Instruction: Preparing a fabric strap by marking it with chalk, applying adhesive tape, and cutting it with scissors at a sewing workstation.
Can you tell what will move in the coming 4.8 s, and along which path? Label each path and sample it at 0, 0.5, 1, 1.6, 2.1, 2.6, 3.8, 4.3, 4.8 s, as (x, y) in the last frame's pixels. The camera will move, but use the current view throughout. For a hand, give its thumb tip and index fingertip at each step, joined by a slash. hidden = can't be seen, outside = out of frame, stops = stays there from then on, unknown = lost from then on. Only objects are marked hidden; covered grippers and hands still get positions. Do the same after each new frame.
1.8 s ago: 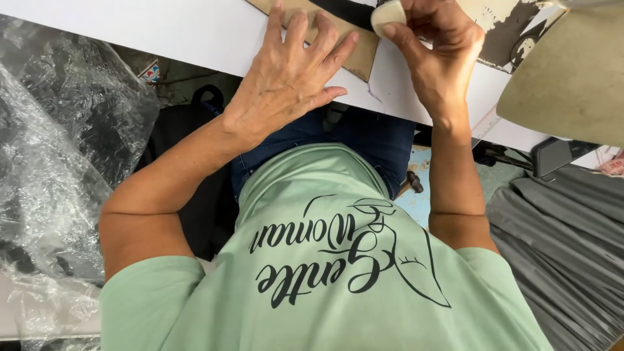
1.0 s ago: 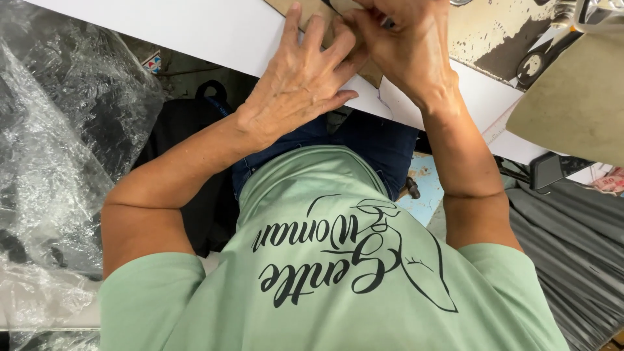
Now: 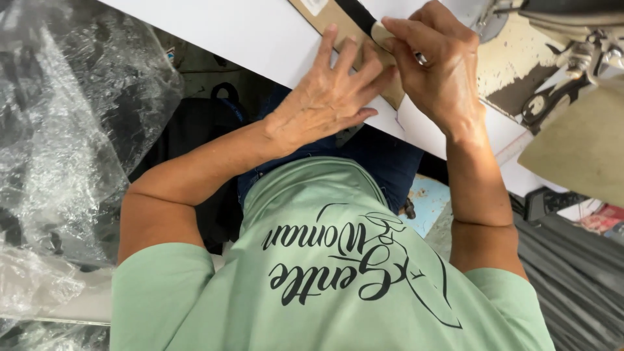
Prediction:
white tailor's chalk: (381, 35) (359, 10) (362, 11) outside outside outside (366, 93) (380, 99) (376, 97)
brown cardboard template with barcode: (336, 21) (336, 21) (336, 21) (336, 21) (336, 21) (336, 21) (312, 6) (312, 24) (308, 31)
left hand: (375, 113)/(393, 60) (352, 51)/(356, 45) (315, 13)/(331, 14) (314, 14)/(332, 18) (308, 8)/(321, 26) (309, 6)/(323, 23) unknown
right hand: (391, 33)/(386, 19) (373, 13)/outside (371, 13)/(363, 1) outside outside outside (354, 69)/(376, 90) (351, 87)/(362, 56) (342, 92)/(361, 46)

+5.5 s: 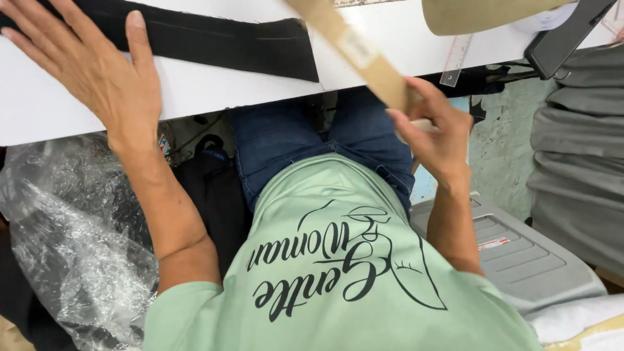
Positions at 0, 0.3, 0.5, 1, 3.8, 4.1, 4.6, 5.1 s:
white tailor's chalk: (418, 128) (487, 120) (474, 55) hidden hidden hidden hidden hidden
brown cardboard template with barcode: (355, 47) (490, 50) hidden hidden hidden hidden hidden hidden
black fabric strap: (175, 35) (207, 58) (250, 65) (270, 33) (349, 22) stops
left hand: (142, 14)/outside (223, 55)/(137, 3) (253, 57)/outside (275, 37)/outside outside outside stops
right hand: (392, 112)/(409, 82) (474, 92)/(493, 81) (483, 25)/(496, 9) outside outside outside stops

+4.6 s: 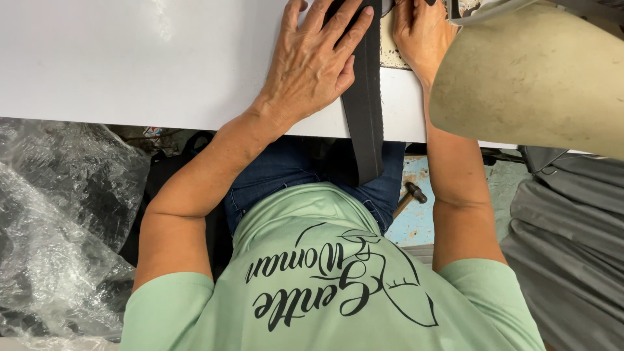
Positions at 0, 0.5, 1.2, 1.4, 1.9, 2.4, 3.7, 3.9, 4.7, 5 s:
black fabric strap: (365, 76) (365, 78) (365, 78) (364, 77) (365, 77) (366, 78) (358, 72) (359, 72) (358, 65) (357, 63)
left hand: (351, 52)/(372, 8) (352, 52)/(372, 10) (350, 52)/(371, 11) (349, 52)/(370, 12) (351, 52)/(370, 11) (351, 50)/(372, 10) (350, 56)/(342, 14) unknown
right hand: outside/(409, 9) outside/(411, 10) outside/(406, 8) outside (413, 0)/(413, 9) (413, 2)/(410, 9) (373, 45)/(375, 31) (371, 51)/(375, 33) (371, 61)/(367, 44) (367, 62)/(367, 43)

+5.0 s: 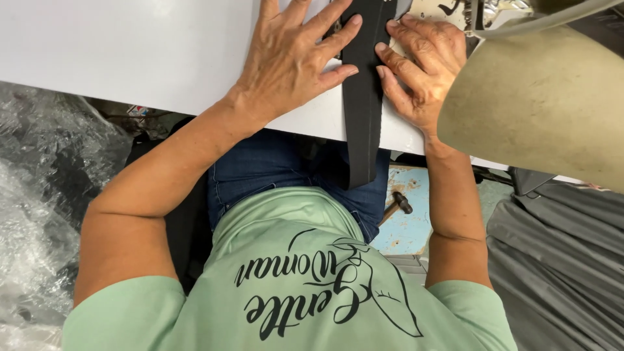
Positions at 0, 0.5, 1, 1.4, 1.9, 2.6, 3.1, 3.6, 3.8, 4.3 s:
black fabric strap: (364, 66) (361, 60) (357, 62) (362, 62) (363, 60) (361, 59) (364, 52) (362, 58) (364, 63) (366, 62)
left hand: (354, 63)/(358, 18) (351, 51)/(358, 0) (358, 53)/(369, 1) (354, 75)/(361, 14) (349, 75)/(360, 32) (349, 78)/(361, 37) (354, 64)/(366, 16) (353, 50)/(366, 2) (356, 74)/(362, 13) (352, 81)/(365, 25)
right hand: (375, 66)/(377, 47) (375, 54)/(377, 31) (378, 45)/(380, 15) (384, 60)/(382, 43) (384, 61)/(382, 39) (375, 64)/(374, 42) (377, 54)/(379, 19) (374, 47)/(383, 10) (382, 56)/(387, 29) (388, 55)/(385, 45)

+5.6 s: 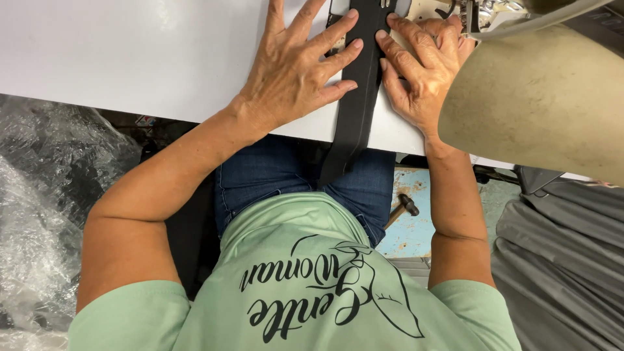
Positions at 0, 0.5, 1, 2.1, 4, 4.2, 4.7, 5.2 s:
black fabric strap: (365, 64) (364, 67) (357, 86) (361, 86) (357, 89) (357, 90) (356, 88) (360, 79)
left hand: (355, 81)/(359, 42) (357, 58)/(364, 13) unknown
right hand: (385, 55)/(377, 34) (407, 54)/(376, 36) (403, 49)/(379, 28) (397, 69)/(376, 64) (415, 61)/(390, 49) (404, 73)/(380, 57) (395, 78)/(372, 70) (381, 98)/(365, 93)

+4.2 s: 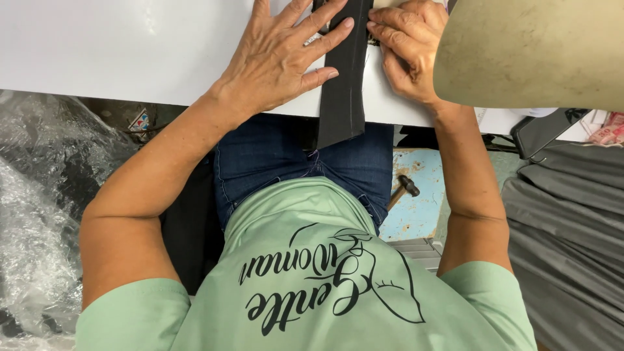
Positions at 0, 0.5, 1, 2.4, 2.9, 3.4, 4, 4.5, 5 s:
black fabric strap: (346, 62) (344, 61) (348, 50) (348, 37) (352, 41) (350, 32) (352, 15) outside outside
right hand: (391, 40)/(367, 26) (383, 45)/(359, 39) (371, 65)/(355, 64) (381, 8)/outside (377, 52)/(364, 49) (378, 59)/(366, 64) (377, 47)/(364, 45) (377, 24)/(363, 13) (379, 12)/(364, 6)

